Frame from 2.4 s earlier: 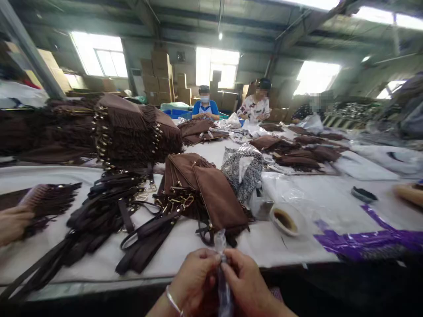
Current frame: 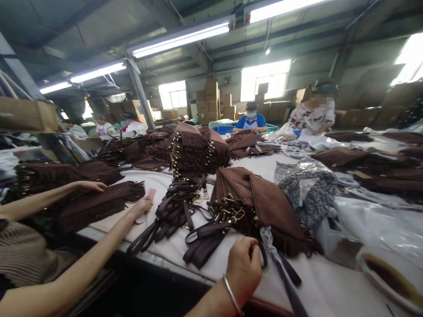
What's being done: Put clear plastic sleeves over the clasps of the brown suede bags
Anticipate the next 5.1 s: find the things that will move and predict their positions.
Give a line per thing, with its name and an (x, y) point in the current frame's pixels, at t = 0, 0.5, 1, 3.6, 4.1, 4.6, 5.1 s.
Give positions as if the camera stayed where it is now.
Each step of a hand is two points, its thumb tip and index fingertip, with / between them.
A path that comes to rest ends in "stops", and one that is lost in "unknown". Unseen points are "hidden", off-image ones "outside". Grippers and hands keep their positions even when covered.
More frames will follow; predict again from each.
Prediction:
brown suede fringed bag with wrist strap: (274, 214) (275, 211) (283, 217) hidden hidden hidden (285, 217)
clear plastic sleeve: hidden hidden hidden hidden (419, 238) (326, 286) (296, 275)
left hand: (257, 248)/(260, 245) (263, 225)/(266, 229) (285, 252)/(277, 258) unknown

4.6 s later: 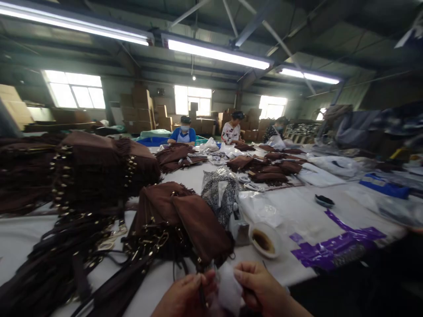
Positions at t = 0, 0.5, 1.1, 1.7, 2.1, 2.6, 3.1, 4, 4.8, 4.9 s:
clear plastic sleeve: (228, 286) (209, 289) (213, 311) (211, 312) (207, 315) (200, 314) (199, 305) (182, 308) (179, 289) (181, 288)
right hand: (237, 268)/(240, 282) (213, 289)/(211, 269) (215, 298)/(217, 306) (212, 306)/(209, 309) (209, 314)/(202, 309) (200, 294)/(197, 297) (202, 279)/(204, 292) (185, 314)/outside outside/(182, 310) (190, 310)/(189, 308)

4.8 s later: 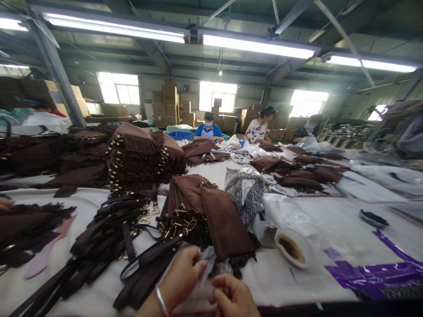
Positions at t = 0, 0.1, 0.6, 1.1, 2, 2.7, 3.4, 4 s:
clear plastic sleeve: (207, 269) (209, 268) (210, 262) (211, 259) (213, 265) (216, 262) (216, 268) (215, 267)
right hand: (211, 294)/(209, 287) (218, 289)/(215, 287) (219, 265)/(212, 258) (218, 254)/(214, 259) (215, 260)/(215, 261) (220, 267)/(215, 265) (218, 269)/(220, 274) (219, 271)/(219, 274)

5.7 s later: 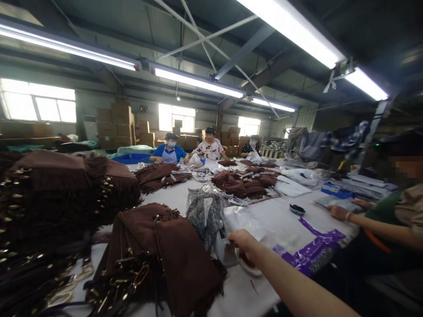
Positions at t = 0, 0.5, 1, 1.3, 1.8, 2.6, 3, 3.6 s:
brown suede fringed bag with wrist strap: hidden hidden (186, 264) (183, 262) (182, 262) (185, 267) (187, 268) (187, 276)
right hand: (229, 239)/(231, 240) (234, 252)/(235, 258) (230, 281)/(229, 291) outside outside outside outside outside

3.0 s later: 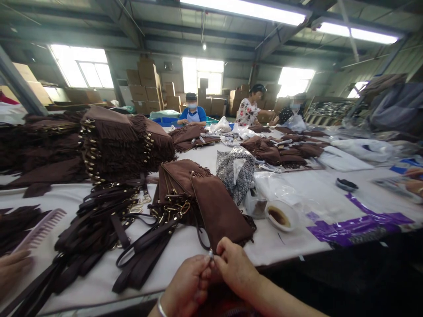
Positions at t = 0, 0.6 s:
clear plastic sleeve: (211, 255) (209, 264)
left hand: (214, 257)/(213, 266) (209, 262)/(210, 281)
right hand: (220, 258)/(219, 257) (210, 261)/(215, 272)

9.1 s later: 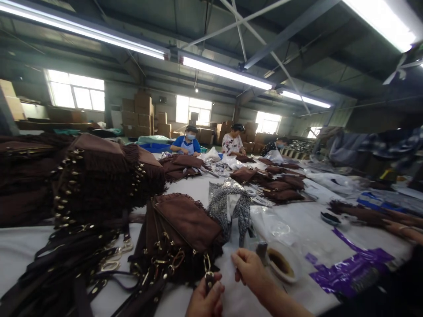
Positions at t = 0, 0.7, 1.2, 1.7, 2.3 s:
brown bag wrist strap with gold clasp: (209, 280) (208, 291) (218, 290) (220, 287) (222, 284)
left hand: (220, 281)/(221, 278) (229, 302)/(216, 306) (239, 300)/(227, 303) unknown
right hand: (230, 254)/(234, 266) outside outside outside outside

